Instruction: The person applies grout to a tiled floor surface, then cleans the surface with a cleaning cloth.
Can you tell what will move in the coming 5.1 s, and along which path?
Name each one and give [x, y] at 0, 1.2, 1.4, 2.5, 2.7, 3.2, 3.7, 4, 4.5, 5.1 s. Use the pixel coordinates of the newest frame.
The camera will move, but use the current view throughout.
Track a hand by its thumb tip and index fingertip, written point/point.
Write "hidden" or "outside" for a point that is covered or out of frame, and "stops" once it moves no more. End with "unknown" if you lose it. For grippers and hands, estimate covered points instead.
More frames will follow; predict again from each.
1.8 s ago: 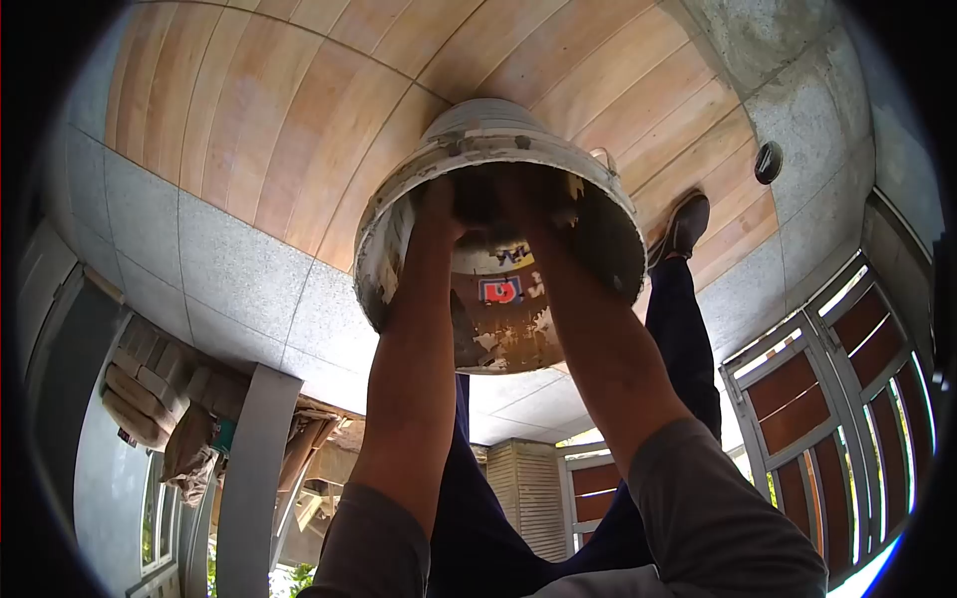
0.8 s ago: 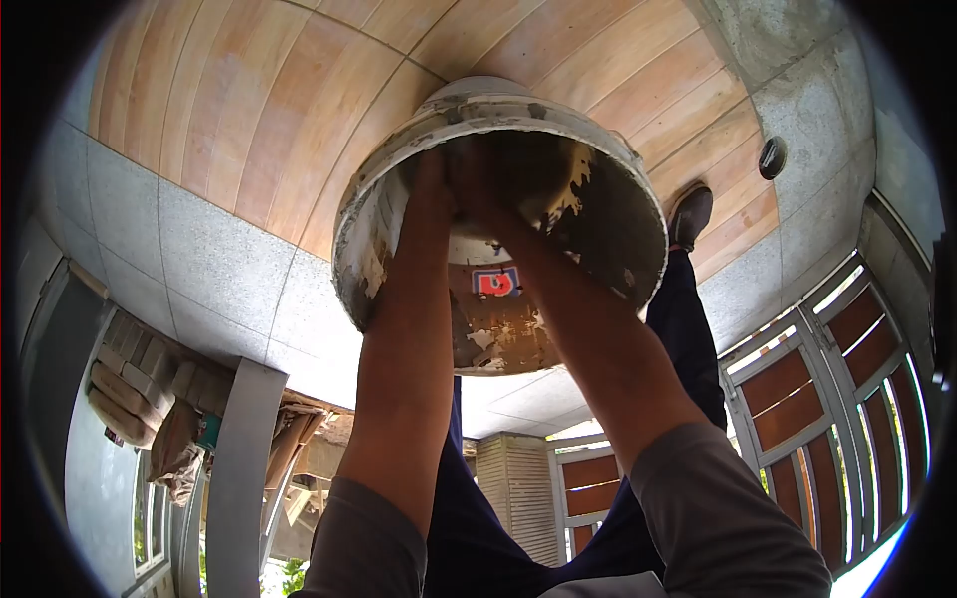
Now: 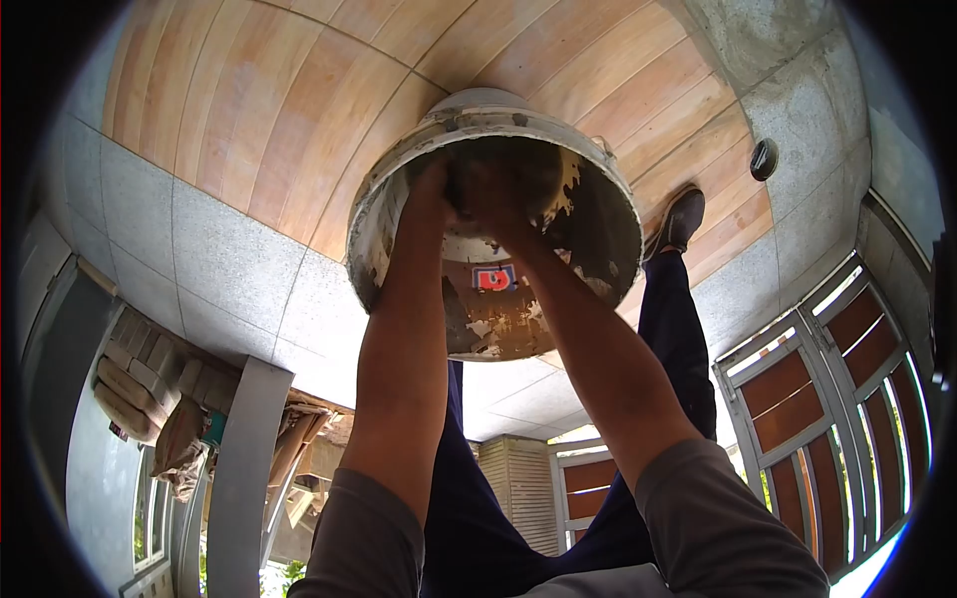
gray cleaning cloth: hidden [503, 170] [527, 285] [540, 293] [515, 294] [533, 334] [563, 396] [522, 324] hidden hidden
left hand: [455, 153]/[475, 161] [545, 248]/[528, 226] [528, 254]/[537, 251] [549, 285]/[544, 296] [541, 275]/[534, 289] [516, 324]/[562, 330] [554, 408]/[578, 378] [553, 324]/[542, 335] [540, 274]/[526, 277] [551, 282]/[527, 266]
right hand: [459, 184]/[460, 178] [465, 196]/[464, 182] [460, 234]/[461, 217] [441, 254]/[470, 254] [442, 228]/[462, 239] [513, 296]/[485, 225] [447, 367]/[504, 373] [409, 265]/[464, 267] [444, 215]/[463, 237] [459, 215]/[472, 232]

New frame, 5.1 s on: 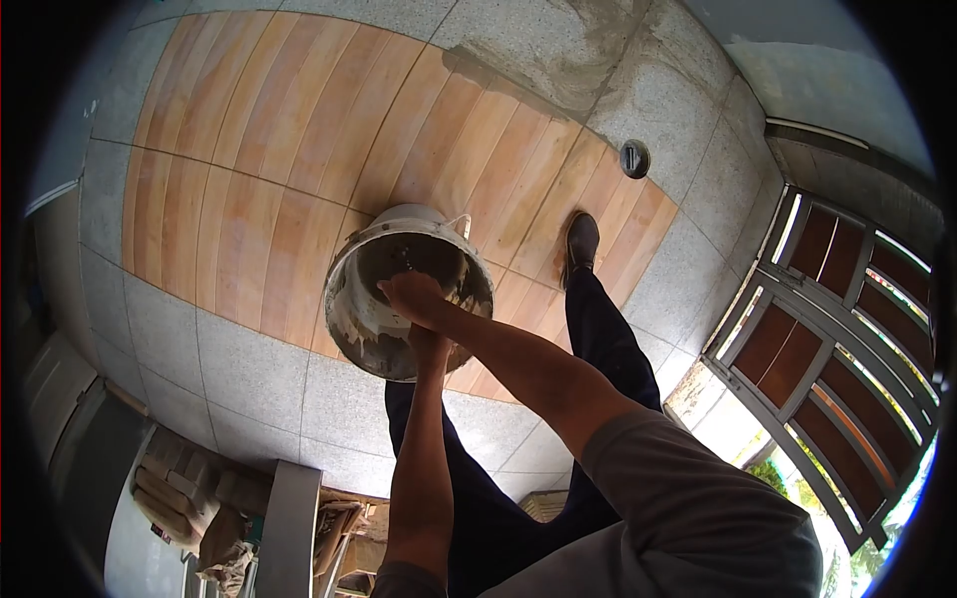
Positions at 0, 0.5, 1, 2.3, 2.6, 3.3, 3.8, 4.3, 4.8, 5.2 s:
gray cleaning cloth: hidden [413, 330] [409, 369] [643, 279] [655, 263] [777, 170] [784, 146] [718, 47] [676, 27] [640, 11]
left hand: [451, 312]/[440, 310] [386, 326]/[397, 314] [382, 359]/[373, 343] [638, 305]/[624, 273] [664, 307]/[672, 288] [718, 265]/[703, 240] [674, 236]/[658, 225] [662, 96]/[648, 87] [544, 75]/[534, 67] [537, 120]/[520, 121]
right hand: [379, 286]/[394, 296] [411, 311]/[408, 303] [423, 358]/[408, 336] [673, 240]/[640, 239] [671, 229]/[614, 268] [782, 174]/[769, 178] [785, 141]/[778, 147] [718, 51]/[716, 51] [671, 35]/[681, 23] [636, 27]/[633, 13]

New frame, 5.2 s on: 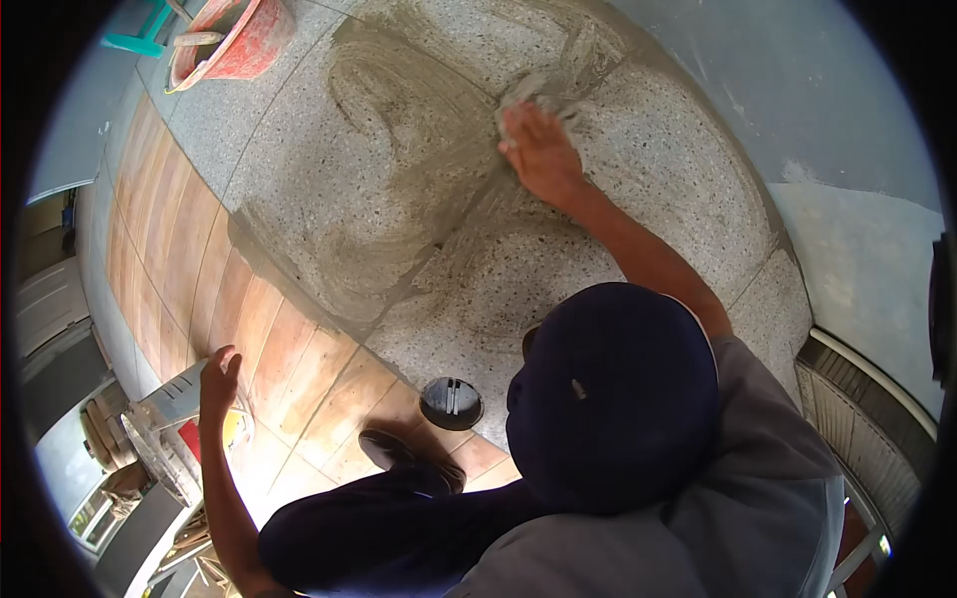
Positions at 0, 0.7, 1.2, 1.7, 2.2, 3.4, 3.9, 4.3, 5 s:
gray cleaning cloth: [535, 105] [536, 155] [508, 105] [558, 173] [479, 145] [518, 191] [462, 163] [499, 262] [448, 256]
left hand: [233, 357]/[229, 349] [266, 334]/[261, 326] [277, 324]/[276, 320] [282, 327]/[281, 327] [292, 326]/[290, 324] [284, 335]/[285, 330] [282, 338]/[282, 334] [275, 339]/[277, 336] [274, 335]/[277, 331]
right hand: [513, 148]/[516, 112] [548, 178]/[536, 149] [500, 137]/[498, 109] [570, 135]/[569, 110] [490, 183]/[479, 163] [522, 183]/[511, 166] [461, 164]/[463, 161] [476, 242]/[466, 246] [475, 252]/[458, 252]

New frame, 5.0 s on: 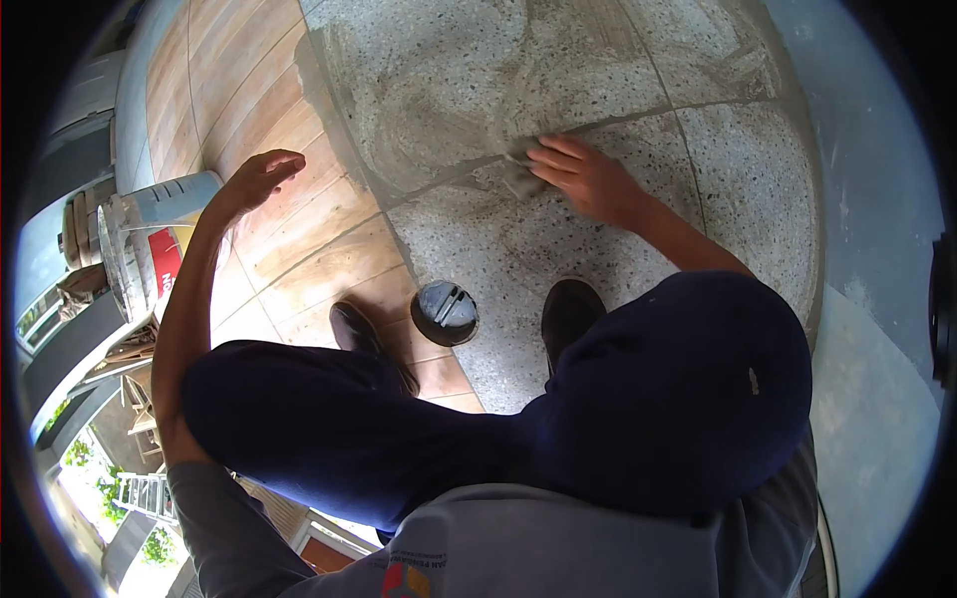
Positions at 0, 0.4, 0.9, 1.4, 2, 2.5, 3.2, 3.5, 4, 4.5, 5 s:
gray cleaning cloth: [529, 164] [547, 83] [540, 69] [525, 190] [515, 200] [497, 198] [491, 193] [592, 221] [565, 187] [764, 157] [700, 62]
left hand: [300, 161]/[302, 160] [292, 170]/[294, 169] [287, 178]/[289, 177] [283, 172]/[286, 173] [278, 170]/[283, 173] [280, 166]/[286, 167] [294, 160]/[298, 164] [292, 157]/[298, 160] [290, 155]/[297, 156] [299, 154]/[303, 157] [300, 158]/[303, 163]
right hand: [559, 175]/[542, 166] [551, 86]/[534, 78] [534, 52]/[523, 44] [533, 180]/[513, 182] [517, 187]/[497, 183] [492, 213]/[476, 211] [470, 216]/[454, 217] [592, 226]/[577, 222] [559, 203]/[542, 189] [779, 148]/[783, 138] [706, 57]/[705, 37]

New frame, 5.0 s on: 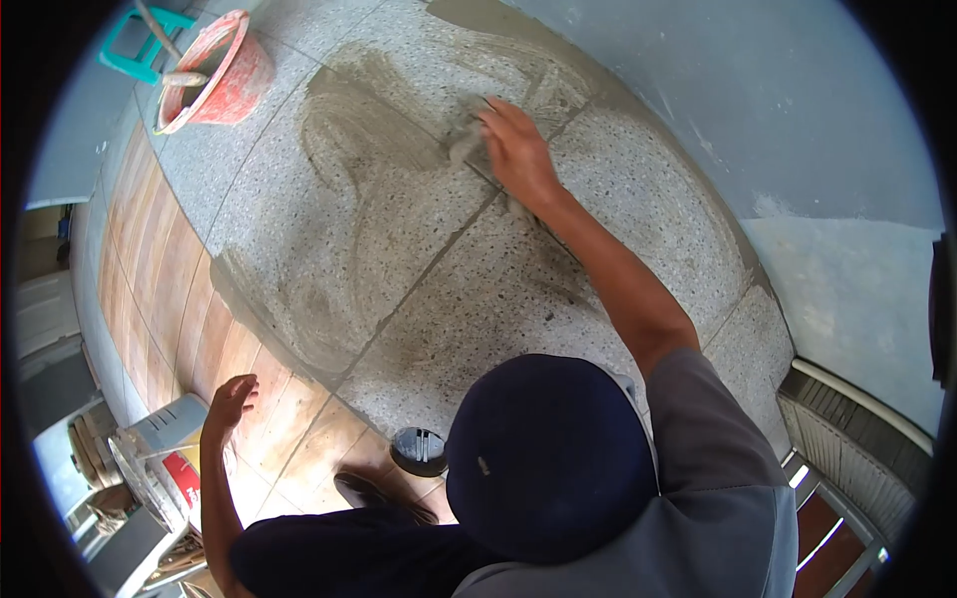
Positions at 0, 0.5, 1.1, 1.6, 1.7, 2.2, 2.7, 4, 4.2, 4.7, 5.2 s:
gray cleaning cloth: [481, 144] [558, 141] [503, 112] [588, 146] [556, 119] [430, 220] [571, 124] [598, 93] [645, 131] [591, 130] [591, 107]
right hand: [482, 135]/[475, 115] [555, 113]/[554, 92] [495, 128]/[488, 97] [582, 143]/[587, 129] [549, 125]/[557, 110] [452, 249]/[436, 231] [568, 107]/[570, 83] [605, 109]/[607, 92] [655, 150]/[655, 144] [556, 115]/[566, 89] [611, 128]/[616, 105]

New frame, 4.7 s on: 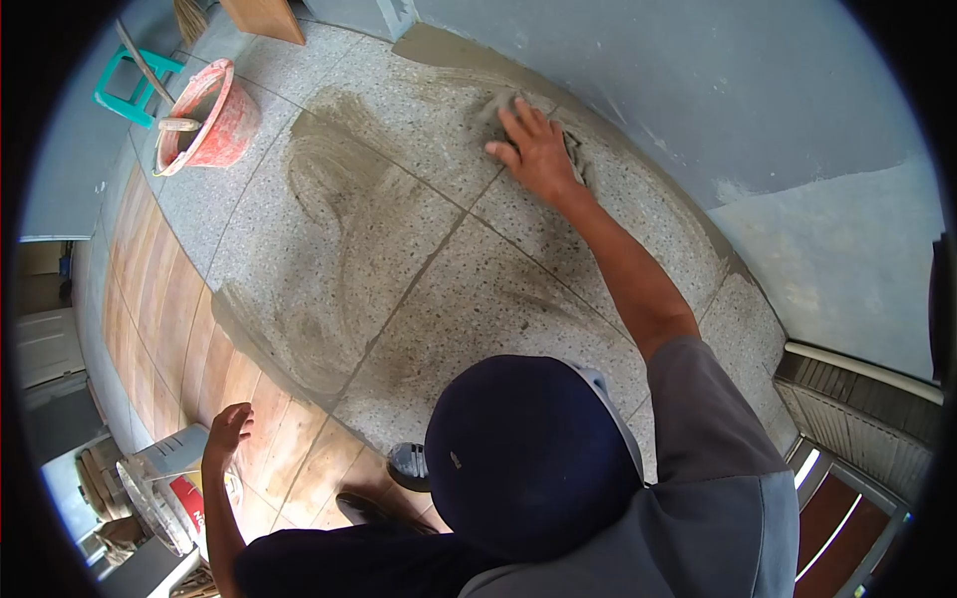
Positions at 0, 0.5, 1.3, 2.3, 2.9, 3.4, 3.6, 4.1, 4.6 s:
gray cleaning cloth: [541, 145] [545, 124] [616, 155] [734, 277] [631, 263] [600, 233] [633, 233] [728, 281] [735, 305]
left hand: [245, 408]/[249, 407] [254, 403]/[257, 403] [276, 374]/[278, 374] [284, 366]/[285, 365] [287, 363]/[288, 363] [284, 364]/[285, 363] [283, 365]/[284, 364] [285, 366]/[288, 365] [281, 378]/[284, 375]
right hand: [507, 136]/[515, 111] [565, 141]/[569, 119] [623, 176]/[629, 154] [739, 289]/[746, 276] [688, 249]/[670, 250] [584, 259]/[591, 223] [637, 244]/[645, 218] [734, 292]/[743, 276] [746, 318]/[743, 321]

